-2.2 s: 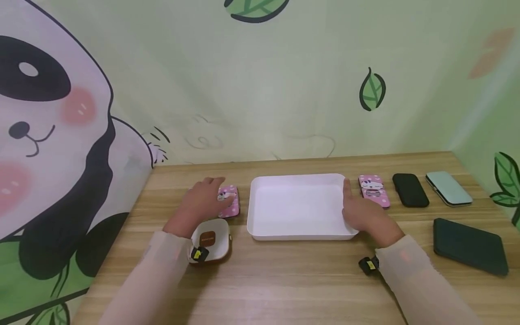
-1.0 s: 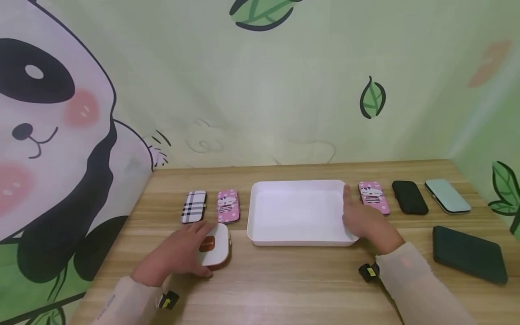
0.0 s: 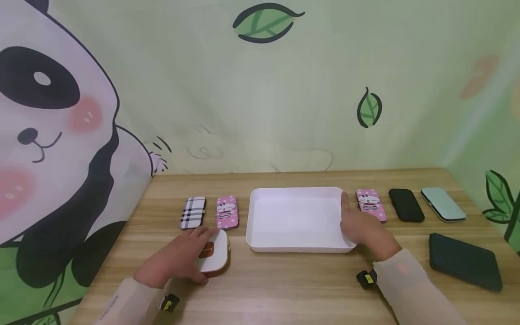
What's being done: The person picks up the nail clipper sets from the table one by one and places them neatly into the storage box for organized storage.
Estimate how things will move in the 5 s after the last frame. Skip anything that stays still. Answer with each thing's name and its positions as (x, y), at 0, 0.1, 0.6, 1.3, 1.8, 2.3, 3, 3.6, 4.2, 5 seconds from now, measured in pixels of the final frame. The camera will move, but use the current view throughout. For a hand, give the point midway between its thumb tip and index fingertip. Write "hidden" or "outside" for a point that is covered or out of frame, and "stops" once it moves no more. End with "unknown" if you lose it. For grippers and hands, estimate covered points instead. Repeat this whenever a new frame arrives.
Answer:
white and brown square nail clipper case: (209, 252) (209, 252) (214, 247) (246, 215) (267, 205) (275, 206) (278, 209) (276, 213) stops
left hand: (215, 247) (215, 247) (220, 241) (248, 212) (268, 204) (276, 204) (279, 205) (277, 211) stops

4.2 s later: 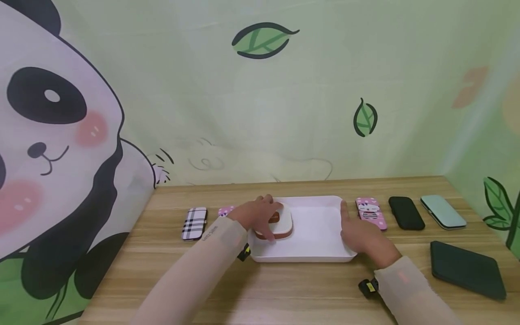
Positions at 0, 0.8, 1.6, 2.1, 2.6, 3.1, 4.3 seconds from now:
left hand: (276, 220) (274, 220) (259, 204) (241, 208) (237, 216) stops

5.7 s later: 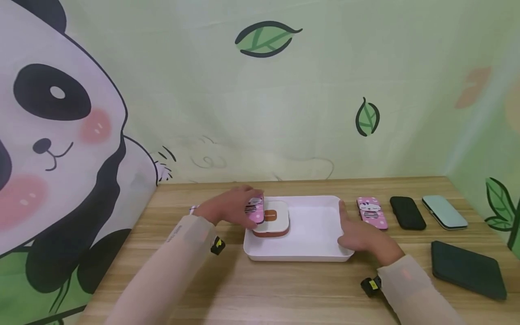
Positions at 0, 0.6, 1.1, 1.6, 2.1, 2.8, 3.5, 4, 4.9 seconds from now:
pink cartoon nail clipper case: (253, 209) (288, 210) (310, 213) (318, 214) (325, 219) (328, 224) (326, 224) (329, 222) (329, 219)
left hand: (259, 206) (289, 208) (309, 211) (317, 212) (324, 216) (325, 223) (318, 224) (318, 222) (320, 217)

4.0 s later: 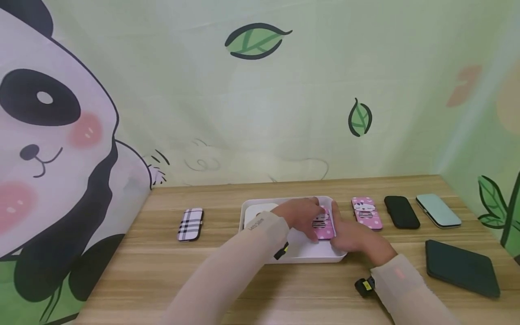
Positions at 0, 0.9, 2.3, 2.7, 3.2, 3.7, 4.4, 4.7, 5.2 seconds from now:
black and white plaid nail clipper case: (191, 224) (191, 224) (191, 224) (191, 224) (191, 224) (191, 225) (192, 225) (194, 225) (200, 218)
left hand: (313, 223) (315, 218) (249, 193) (236, 196) (220, 203) (208, 216) (202, 220) (204, 220) (209, 213)

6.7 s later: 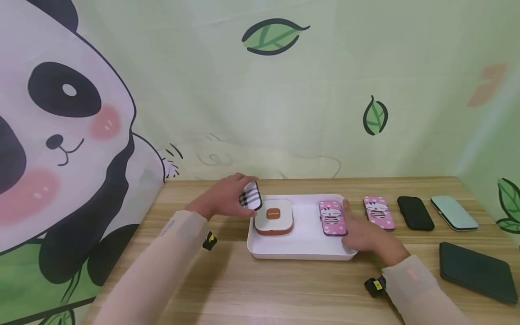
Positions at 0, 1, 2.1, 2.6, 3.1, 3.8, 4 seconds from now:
black and white plaid nail clipper case: (250, 196) (291, 200) (308, 214) (309, 216) (309, 222) stops
left hand: (255, 193) (293, 200) (308, 213) (308, 215) (309, 220) stops

